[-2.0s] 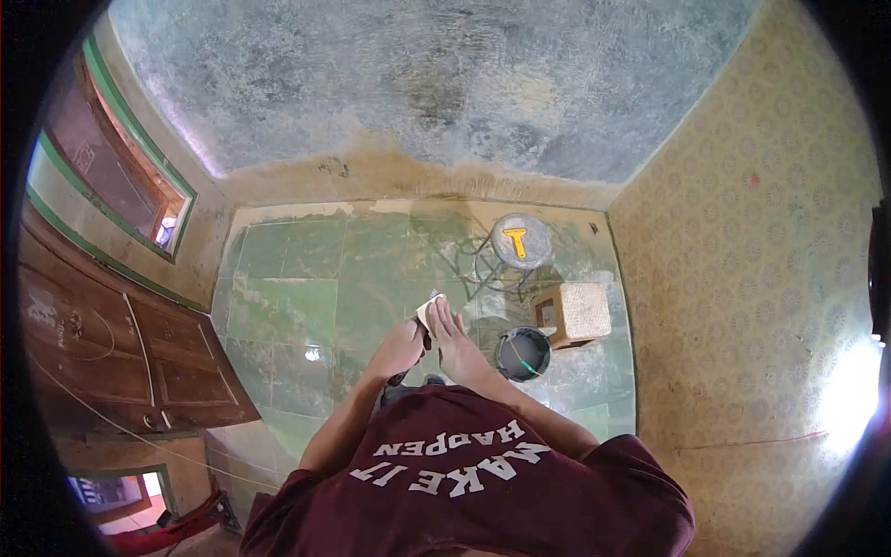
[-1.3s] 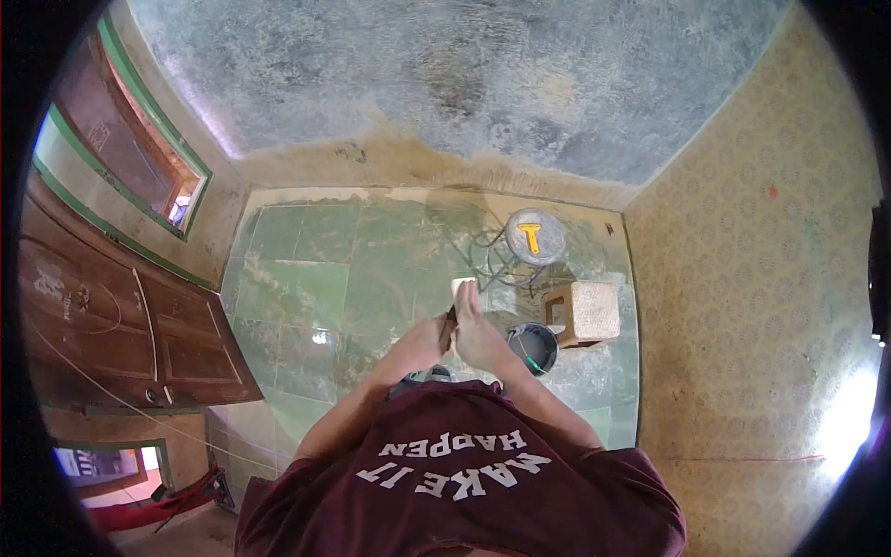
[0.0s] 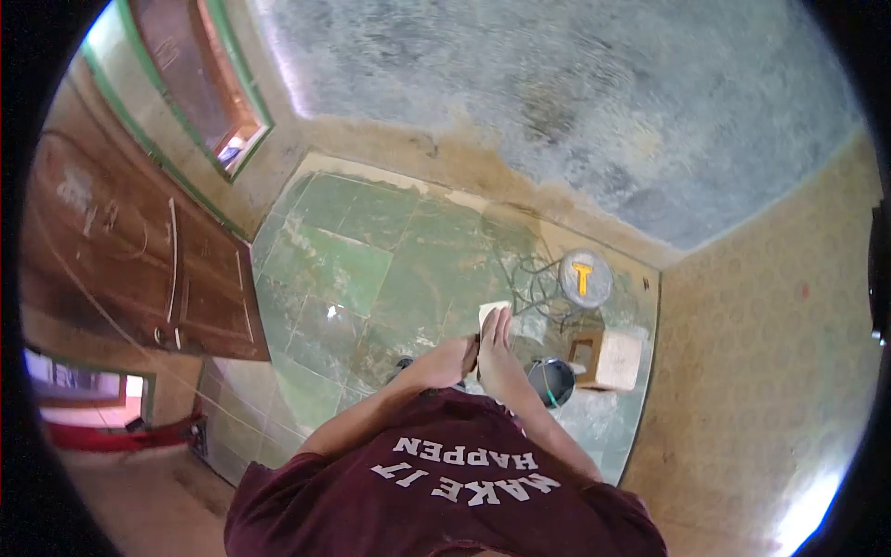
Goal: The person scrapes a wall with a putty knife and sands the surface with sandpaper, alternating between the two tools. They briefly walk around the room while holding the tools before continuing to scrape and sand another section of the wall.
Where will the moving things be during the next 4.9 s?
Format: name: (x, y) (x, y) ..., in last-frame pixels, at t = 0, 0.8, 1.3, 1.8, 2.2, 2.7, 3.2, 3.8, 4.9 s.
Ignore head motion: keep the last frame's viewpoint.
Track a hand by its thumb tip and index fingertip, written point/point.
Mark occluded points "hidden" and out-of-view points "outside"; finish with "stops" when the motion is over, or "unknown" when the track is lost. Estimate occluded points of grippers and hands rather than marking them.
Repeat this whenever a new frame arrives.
putty knife with black and green handle: (476, 343) (409, 314) (381, 275) (397, 220) (426, 183) (463, 137) (463, 102) (465, 121) (423, 128)
reddish-brown sandpaper sheet: (493, 316) (435, 305) (407, 270) (452, 257) (456, 195) (479, 139) (473, 96) (478, 140) (501, 180)
left hand: (478, 347)/(475, 352) (417, 311)/(413, 313) (390, 270)/(388, 272) (399, 206)/(402, 217) (424, 173)/(438, 181) (460, 130)/(469, 134) (457, 97)/(465, 97) (467, 149)/(473, 145) (494, 195)/(499, 188)
right hand: (491, 352)/(504, 312) (433, 336)/(441, 303) (405, 296)/(414, 263) (454, 266)/(457, 259) (461, 200)/(457, 198) (482, 142)/(476, 143) (475, 101)/(483, 98) (468, 113)/(465, 113) (404, 126)/(413, 126)

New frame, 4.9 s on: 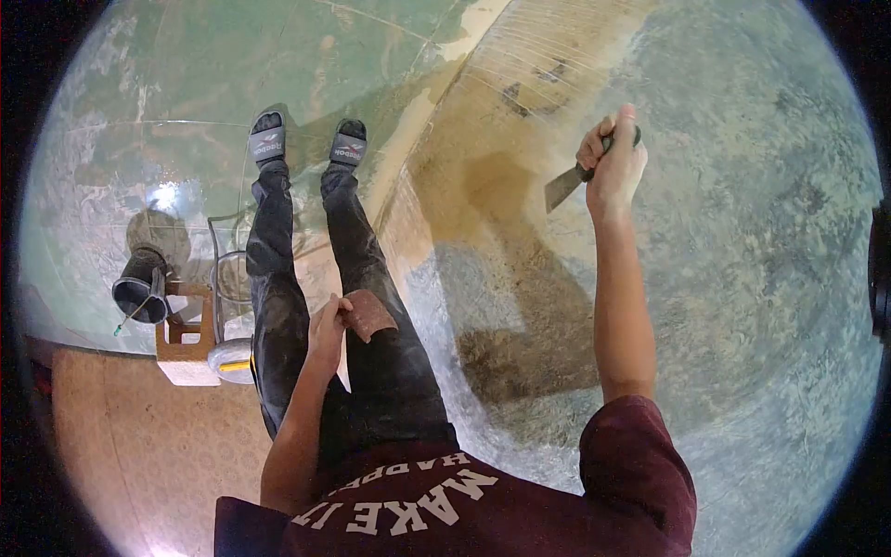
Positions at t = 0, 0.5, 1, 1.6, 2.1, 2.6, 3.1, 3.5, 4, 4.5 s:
putty knife with black and green handle: (588, 168) (649, 187) (628, 192) (606, 192) (461, 212) (476, 187) (449, 223) (413, 298) (460, 225) (521, 165)
reddish-brown sandpaper sheet: (368, 315) (365, 321) (363, 322) (365, 326) (363, 306) (364, 306) (355, 322) (356, 313) (367, 304) (367, 286)
left hand: (331, 294)/(348, 308) (329, 296)/(344, 314) (329, 297)/(345, 316) (337, 301)/(347, 321) (326, 279)/(341, 301) (329, 277)/(347, 302) (322, 293)/(335, 317) (319, 283)/(332, 306) (332, 274)/(346, 297) (329, 257)/(345, 280)
right hand: (625, 106)/(610, 136) (714, 137)/(694, 168) (698, 132)/(675, 172) (661, 125)/(652, 171) (455, 195)/(457, 202) (461, 174)/(461, 182) (438, 218)/(447, 216) (401, 299)/(407, 290) (453, 225)/(456, 222) (518, 162)/(521, 160)

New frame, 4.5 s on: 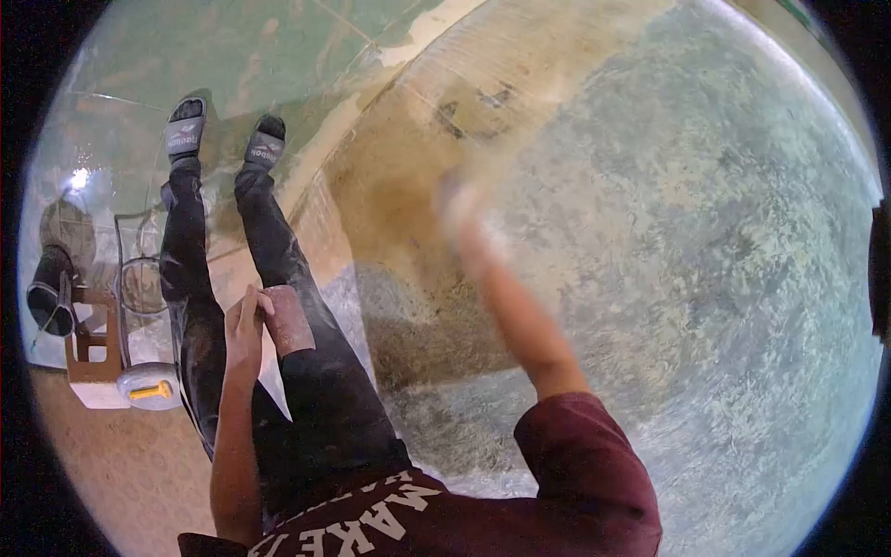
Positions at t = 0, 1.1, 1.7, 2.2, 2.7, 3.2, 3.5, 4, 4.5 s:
putty knife with black and green handle: (450, 189) (364, 260) (349, 267) (341, 274) (376, 250) (402, 243) (494, 253) (391, 247) (350, 276)
reddish-brown sandpaper sheet: (288, 319) (263, 303) (256, 304) (253, 312) (251, 319) (249, 321) (227, 334) (242, 324) (236, 316)
left hand: (247, 284)/(264, 311) (222, 268)/(237, 298) (217, 275)/(234, 304) (213, 280)/(231, 307) (212, 286)/(229, 313) (206, 293)/(223, 319) (189, 306)/(203, 331) (201, 296)/(216, 323) (194, 287)/(209, 315)
right hand: (447, 186)/(451, 184) (358, 258)/(363, 258) (339, 261)/(348, 256) (339, 270)/(343, 262) (371, 250)/(376, 244) (390, 241)/(397, 235) (494, 224)/(493, 230) (379, 233)/(380, 236) (342, 275)/(348, 269)

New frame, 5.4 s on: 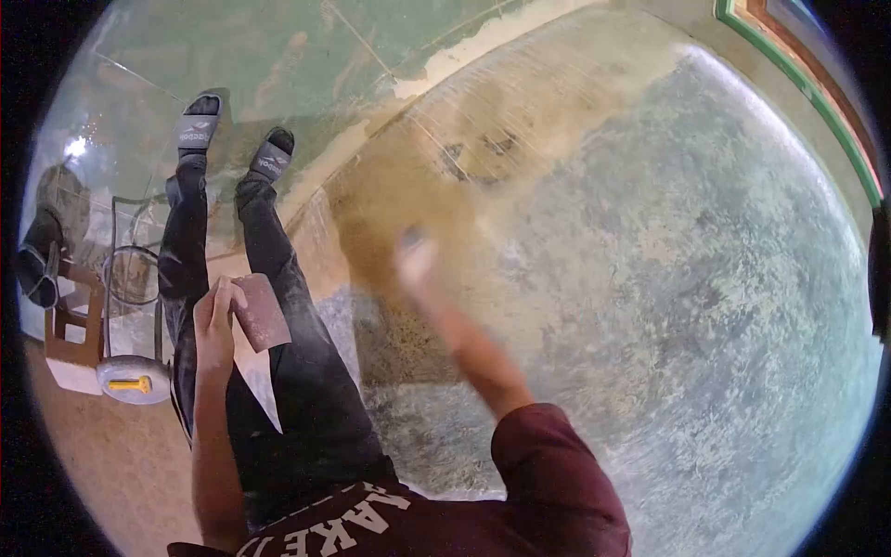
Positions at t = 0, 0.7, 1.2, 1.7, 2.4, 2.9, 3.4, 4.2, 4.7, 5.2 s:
putty knife with black and green handle: (411, 238) (334, 297) (321, 284) (370, 277) (314, 313) (375, 268) (432, 216) (371, 224) (329, 265) (369, 261)
reddish-brown sandpaper sheet: (260, 312) (264, 298) (260, 304) (253, 302) (266, 312) (276, 316) (281, 317) (249, 283) (266, 279) (274, 285)
left hand: (223, 279)/(236, 307) (229, 262)/(241, 295) (227, 266)/(239, 297) (215, 264)/(227, 297) (236, 276)/(247, 306) (245, 284)/(255, 310) (249, 284)/(258, 311) (208, 253)/(220, 287) (221, 240)/(232, 275) (232, 247)/(238, 282)
right hand: (411, 229)/(420, 223) (325, 286)/(329, 274) (321, 276)/(325, 273) (378, 265)/(381, 260) (313, 302)/(318, 297) (378, 255)/(382, 253) (430, 205)/(434, 206) (365, 212)/(366, 214) (328, 254)/(330, 249) (374, 249)/(376, 237)

